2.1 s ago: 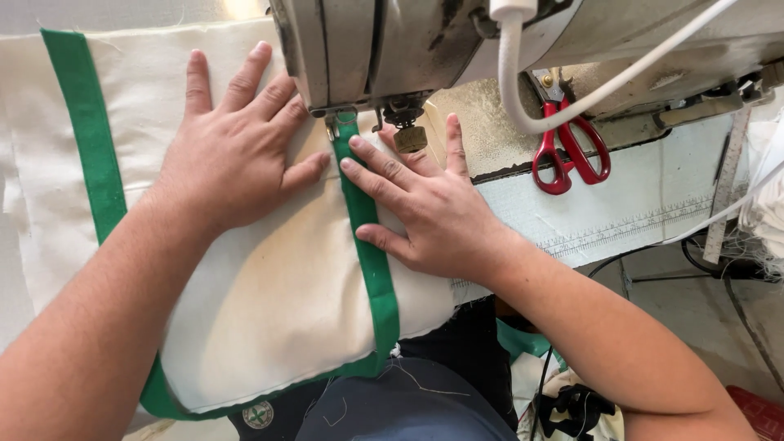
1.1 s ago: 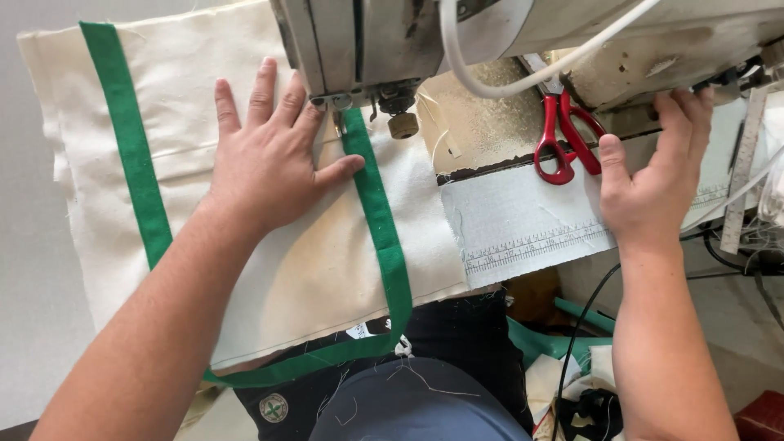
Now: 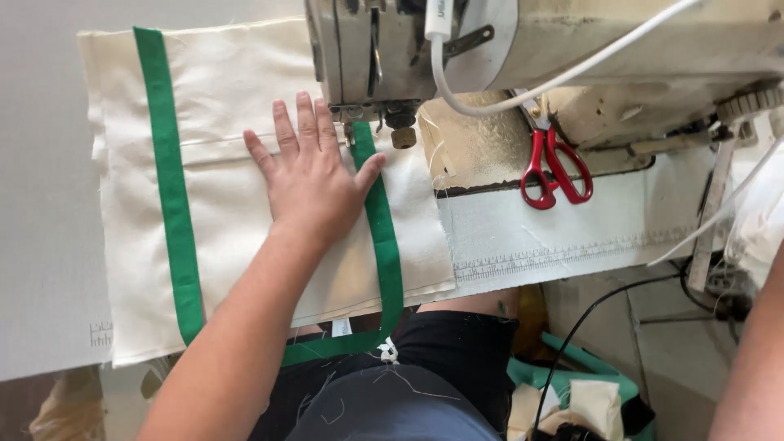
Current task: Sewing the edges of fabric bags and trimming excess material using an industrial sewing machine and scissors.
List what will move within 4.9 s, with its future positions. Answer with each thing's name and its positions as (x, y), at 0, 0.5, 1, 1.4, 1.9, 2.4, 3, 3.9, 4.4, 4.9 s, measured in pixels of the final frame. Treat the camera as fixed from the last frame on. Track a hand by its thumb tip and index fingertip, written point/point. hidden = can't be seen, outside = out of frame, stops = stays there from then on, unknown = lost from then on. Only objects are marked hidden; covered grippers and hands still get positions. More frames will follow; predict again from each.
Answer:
cream tote bag with green straps: (267, 190) (254, 169) (79, 137) (81, 135) (45, 105) (136, 194) (139, 215) (140, 234) (137, 238) (99, 241)
red-handled scissors: (548, 145) (548, 145) (548, 145) (548, 145) (548, 145) (548, 145) (545, 142) (406, 364) (505, 229) (545, 153)
left hand: (384, 150)/(318, 98) (377, 150)/(312, 96) (211, 148)/(153, 91) (166, 155)/(154, 113) (124, 161)/(112, 92) (314, 273)/(296, 197) (345, 276)/(310, 202) (331, 302)/(291, 225) (342, 353)/(325, 277) (83, 300)/(158, 253)

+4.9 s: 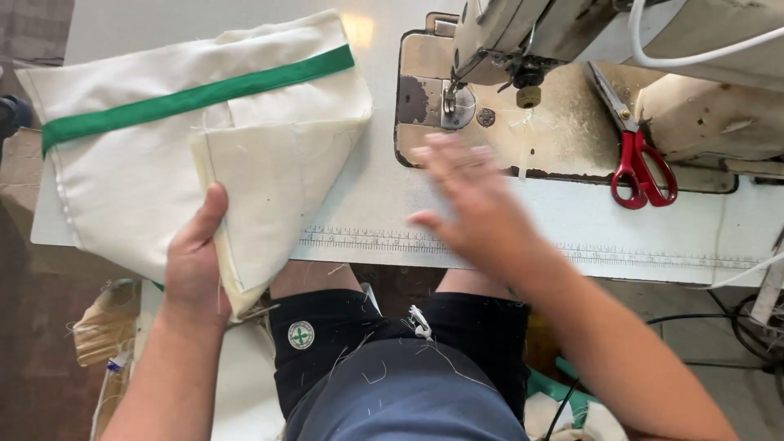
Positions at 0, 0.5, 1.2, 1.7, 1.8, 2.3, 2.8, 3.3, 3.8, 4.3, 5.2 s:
cream tote bag with green straps: (208, 153) (202, 156) (213, 176) (238, 397) (241, 428) outside stops
left hand: (215, 186)/(269, 167) (215, 188)/(258, 157) (285, 286)/(290, 240) unknown
right hand: (419, 211)/(429, 153) (439, 129)/(441, 132) (525, 82)/(521, 73) unknown

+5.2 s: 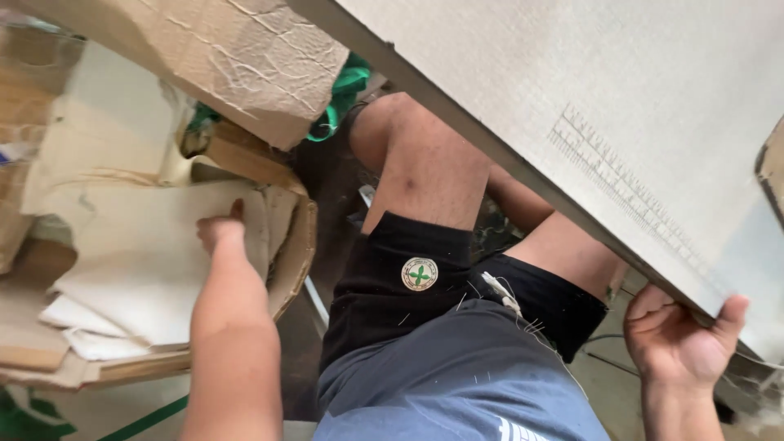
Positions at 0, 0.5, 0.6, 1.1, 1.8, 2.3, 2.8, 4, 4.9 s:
plain cream fabric panel: (153, 257) (133, 254) (80, 280) outside (730, 117) (584, 330) outside outside outside
left hand: (241, 200)/(208, 224) (82, 234)/(77, 236) (1, 243)/outside outside (638, 92)/outside (260, 335)/(288, 270) (589, 228)/(674, 104) outside outside
right hand: (735, 294)/(708, 257) (740, 322)/(711, 283) (748, 328)/(703, 290) (728, 366)/(677, 324) (699, 268)/(737, 198) outside outside outside outside

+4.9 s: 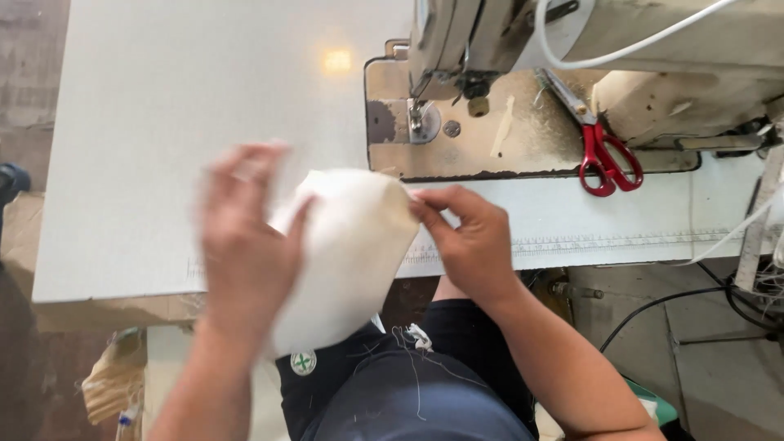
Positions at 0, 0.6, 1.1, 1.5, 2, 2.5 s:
red-handled scissors: (593, 132) (593, 132) (592, 137) (531, 294) (504, 294) (592, 166)
plain cream fabric panel: (343, 257) (363, 260) (367, 266) stops
left hand: (319, 204)/(298, 160) (434, 204)/(431, 201) (435, 219)/(436, 222) (437, 226)/(438, 233) (434, 229)/(436, 234) (339, 216)/(321, 212)
right hand: (413, 209)/(413, 199) (508, 123)/(515, 106) (594, 183)/(606, 169) (523, 348)/(553, 338) (492, 350)/(540, 332) (577, 207)/(604, 215)

